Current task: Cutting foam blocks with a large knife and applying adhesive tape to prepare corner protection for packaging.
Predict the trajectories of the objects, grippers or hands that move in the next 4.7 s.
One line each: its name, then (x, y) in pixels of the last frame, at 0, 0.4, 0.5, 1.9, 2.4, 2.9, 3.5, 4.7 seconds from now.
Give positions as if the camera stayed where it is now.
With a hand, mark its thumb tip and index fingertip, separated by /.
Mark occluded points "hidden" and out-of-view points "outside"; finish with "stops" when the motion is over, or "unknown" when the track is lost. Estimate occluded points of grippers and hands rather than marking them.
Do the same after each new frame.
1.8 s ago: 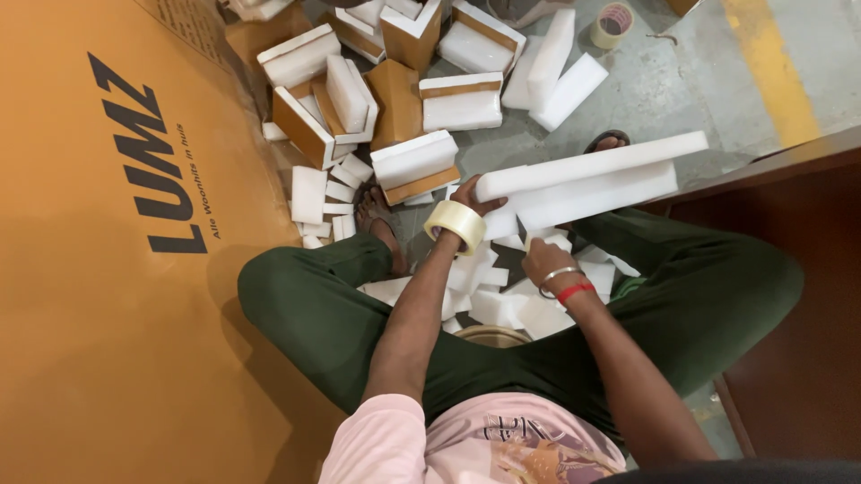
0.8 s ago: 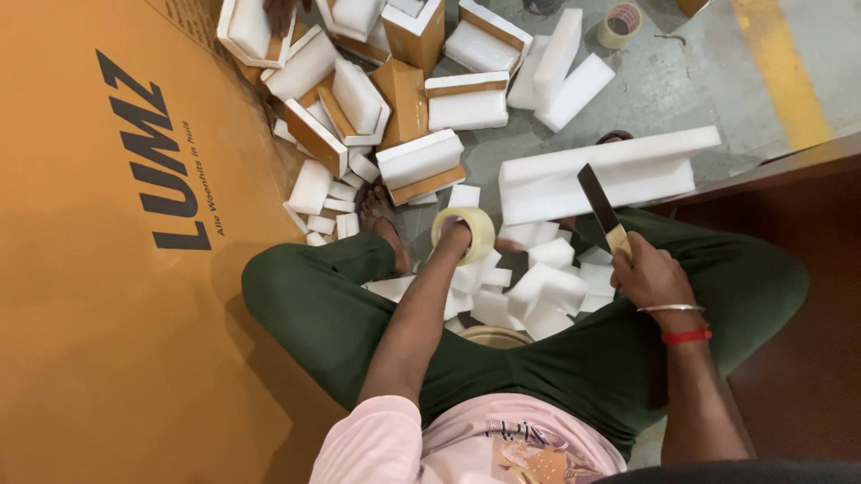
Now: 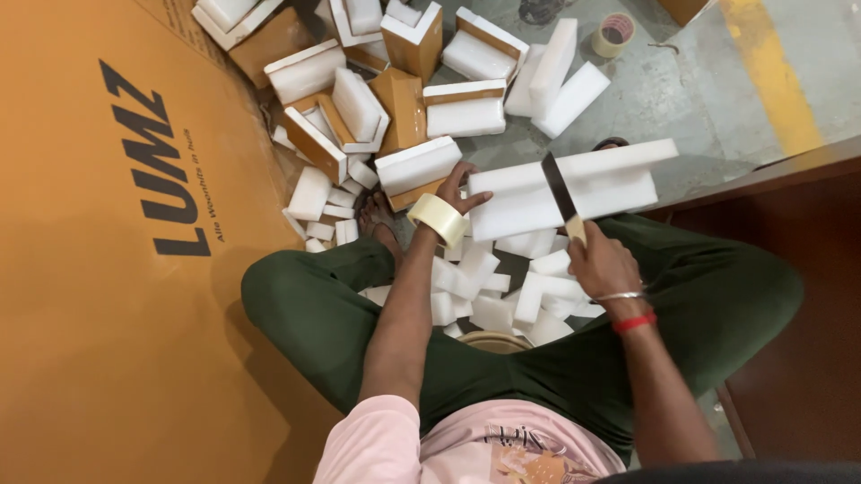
large knife with wooden handle: (562, 196) (530, 197) (534, 195) (524, 184) (522, 198) (515, 187) (522, 212) (524, 223)
left hand: (492, 197)/(478, 173) (500, 203)/(482, 174) (504, 208)/(486, 176) (502, 204)/(490, 178) (500, 203)/(491, 177) (504, 207)/(495, 180) (506, 206)/(495, 182) (506, 209)/(496, 189)
right hand: (573, 239)/(579, 243) (536, 236)/(546, 235) (536, 237)/(547, 236) (532, 227)/(542, 226) (525, 222)/(535, 219) (524, 219)/(529, 214) (529, 230)/(535, 226) (528, 244)/(535, 242)

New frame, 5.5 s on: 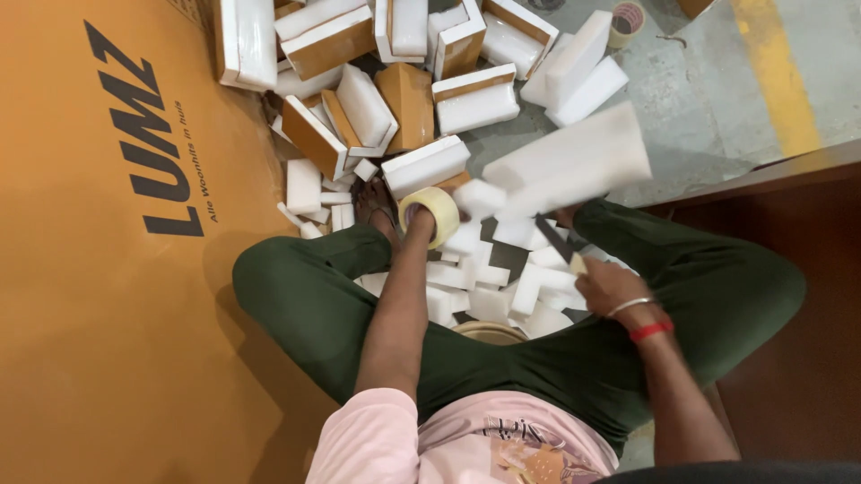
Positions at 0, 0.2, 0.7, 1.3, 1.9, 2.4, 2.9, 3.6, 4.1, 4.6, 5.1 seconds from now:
large knife with wooden handle: (561, 246) (574, 234) (588, 191) (583, 177) (599, 177) (600, 167) (559, 183) (531, 184) (529, 186) (525, 186) (513, 169)
long white L-shaped foam block: (570, 161) (554, 135) (554, 135) (538, 130) (562, 118) (557, 179) (558, 191) stops
small white L-shaped foam piece: (478, 202) (494, 256) (485, 283) stops
left hand: (492, 208)/(479, 184) (496, 226)/(482, 202) (494, 198)/(478, 182) (510, 145)/(492, 153) (521, 150)/(502, 139) (491, 198)/(500, 176) (486, 197)/(474, 186) (499, 198)/(472, 166) (502, 201)/(490, 175) stops
right hand: (582, 279)/(587, 274) (593, 271)/(597, 269) (588, 240)/(594, 245) (578, 213)/(572, 216) (589, 215)/(581, 216) (592, 209)/(589, 210) (556, 222)/(567, 218) (538, 226)/(548, 223) (535, 230)/(546, 226) (532, 230)/(542, 226) (519, 206)/(527, 200)

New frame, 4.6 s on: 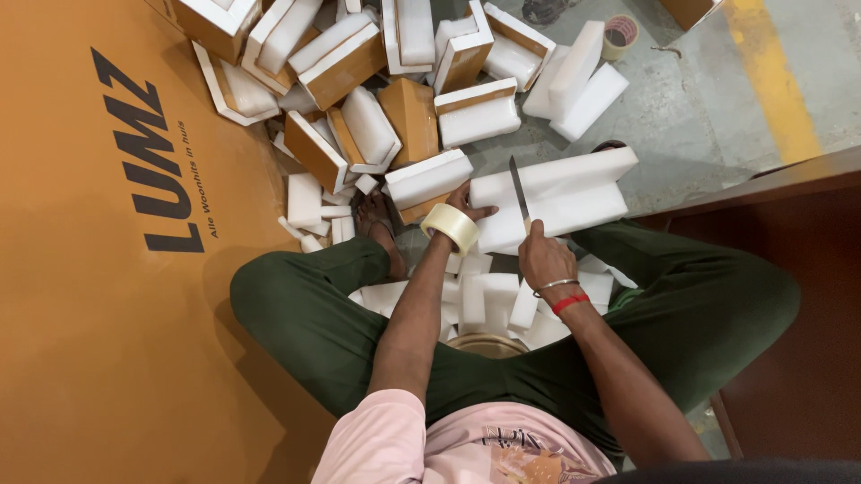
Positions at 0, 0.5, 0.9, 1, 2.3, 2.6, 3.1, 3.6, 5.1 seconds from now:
large knife with wooden handle: (519, 195) (508, 178) (523, 220) (524, 220) (519, 208) (518, 216) (521, 232) (570, 250) (642, 193)
long white L-shaped foam block: (553, 199) (551, 197) (558, 194) (560, 196) (562, 187) (561, 190) (563, 191) (551, 173) (538, 184)
left hand: (497, 209)/(482, 182) (497, 211)/(484, 184) (501, 211)/(491, 189) (502, 212)/(492, 189) (504, 207)/(491, 186) (503, 206)/(492, 187) (504, 208)/(494, 191) (486, 205)/(468, 178) (497, 219)/(492, 197)
right hand: (527, 239)/(537, 235) (515, 214)/(523, 208) (532, 249)/(540, 243) (531, 249)/(539, 242) (528, 224)/(533, 222) (527, 233)/(531, 232) (526, 246)/(532, 246) (593, 277)/(598, 274) (632, 236)/(634, 225)

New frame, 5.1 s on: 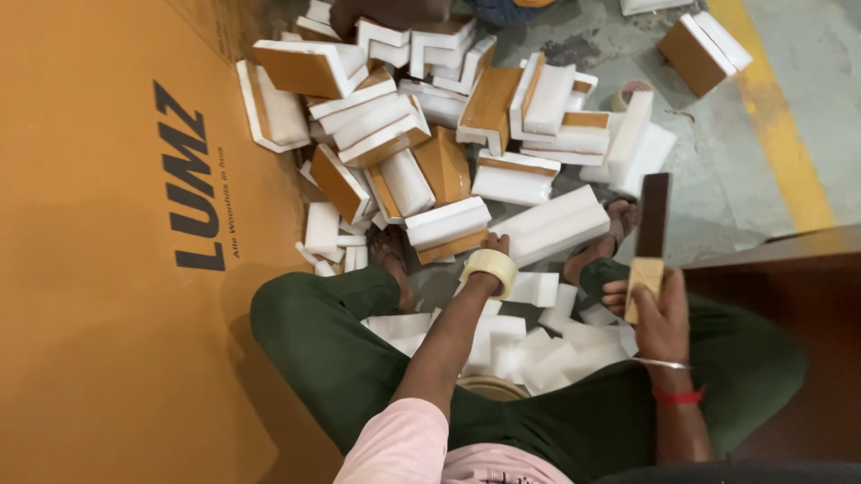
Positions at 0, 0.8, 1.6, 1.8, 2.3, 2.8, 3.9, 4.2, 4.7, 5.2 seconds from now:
large knife with wooden handle: (650, 242) (688, 195) (705, 201) (699, 201) (709, 198) (689, 194) (532, 243) (526, 246) stops
long white L-shaped foam block: (549, 226) (567, 213) (582, 221) (573, 234) (570, 246) (567, 238) (546, 251) (541, 256) stops
left hand: (507, 258)/(504, 236) (482, 247)/(504, 210) (463, 266)/(481, 222) (454, 195)/(436, 152) (488, 248)/(489, 211) (500, 240)/(493, 193) (508, 254)/(502, 226) (503, 260)/(489, 232) stops
right hand: (640, 282)/(642, 272) (651, 213)/(660, 213) (640, 241)/(649, 237) (636, 248)/(641, 235) (640, 253)/(642, 231) (628, 241)/(642, 231) (534, 282)/(544, 276) (529, 281)/(537, 278) (526, 288)/(536, 288) (530, 289)/(539, 290)

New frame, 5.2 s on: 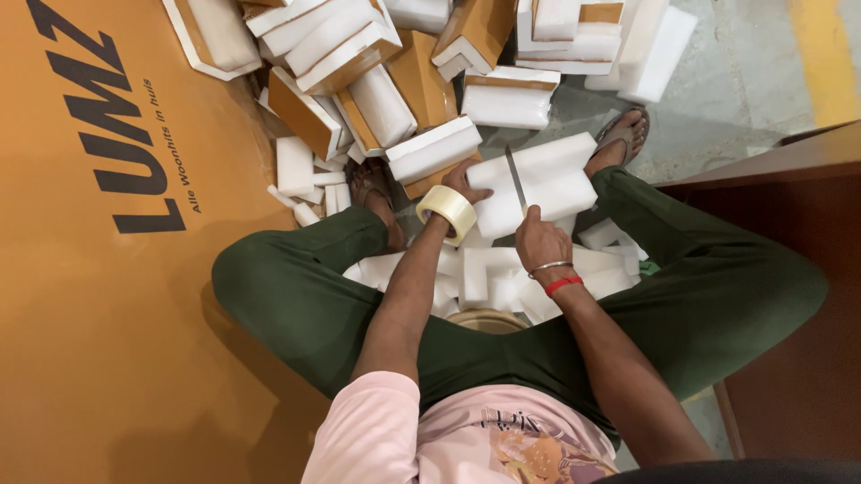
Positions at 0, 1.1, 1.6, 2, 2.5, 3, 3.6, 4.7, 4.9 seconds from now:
large knife with wooden handle: (517, 183) (518, 154) (525, 190) (519, 196) (520, 191) (519, 192) (517, 198) (510, 213) (508, 218)
long white L-shaped foam block: (533, 183) (538, 181) (540, 179) (542, 185) (546, 178) (543, 165) (546, 172) (551, 175) (556, 177)
left hand: (492, 193)/(482, 166) (504, 191)/(489, 160) (502, 190)/(492, 164) (504, 191)/(495, 164) (508, 191)/(490, 160) (501, 177)/(489, 153) stops
right hand: (524, 223)/(534, 223) (519, 188)/(529, 189) (525, 207)/(534, 208) (522, 217)/(531, 214) (520, 204)/(529, 202) (523, 209)/(530, 209) (521, 221)/(526, 222) (519, 229)/(523, 230) (519, 236)/(524, 237)

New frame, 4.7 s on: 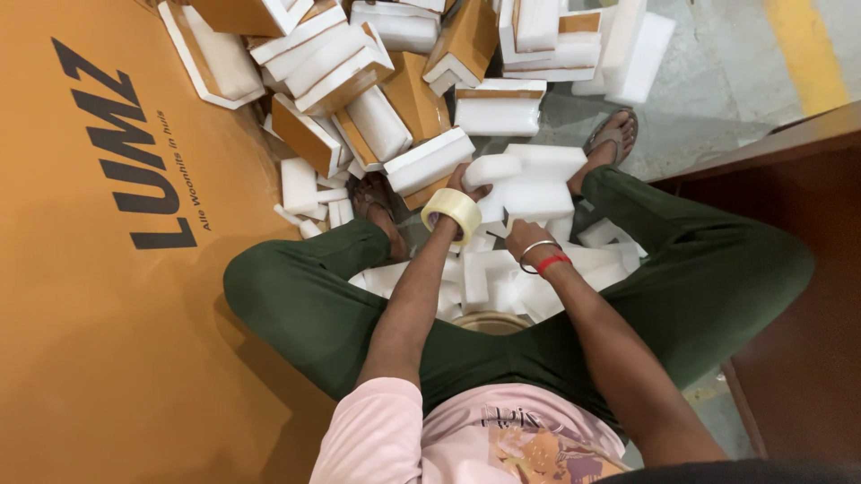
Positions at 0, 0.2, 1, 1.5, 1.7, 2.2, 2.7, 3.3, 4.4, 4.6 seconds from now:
large knife with wooden handle: (506, 219) (504, 225) (650, 141) (624, 148) (615, 152) (647, 150) (702, 140) (695, 123) (658, 109) (659, 110)
long white L-shaped foam block: (542, 180) (547, 181) (524, 171) (524, 171) (524, 171) (528, 177) (573, 162) (593, 152) (568, 182) (561, 200)
small white L-shaped foam piece: (490, 181) (489, 178) (564, 218) (561, 234) (561, 234) (561, 234) (561, 234) (561, 234) hidden hidden
left hand: (493, 184)/(480, 165) (490, 183)/(474, 161) (546, 230)/(543, 189) (527, 205)/(522, 177) (503, 197)/(498, 164) (515, 189)/(506, 166) (526, 179)/(545, 129) (463, 16)/outside (476, 174)/(456, 141) (491, 209)/(477, 168)
right hand: (515, 235)/(519, 236) (516, 241)/(521, 243) (645, 189)/(646, 200) (623, 187)/(625, 200) (617, 195)/(621, 206) (635, 190)/(632, 180) (669, 157)/(661, 164) (645, 165)/(651, 160) (624, 187)/(622, 165) (617, 181)/(627, 170)

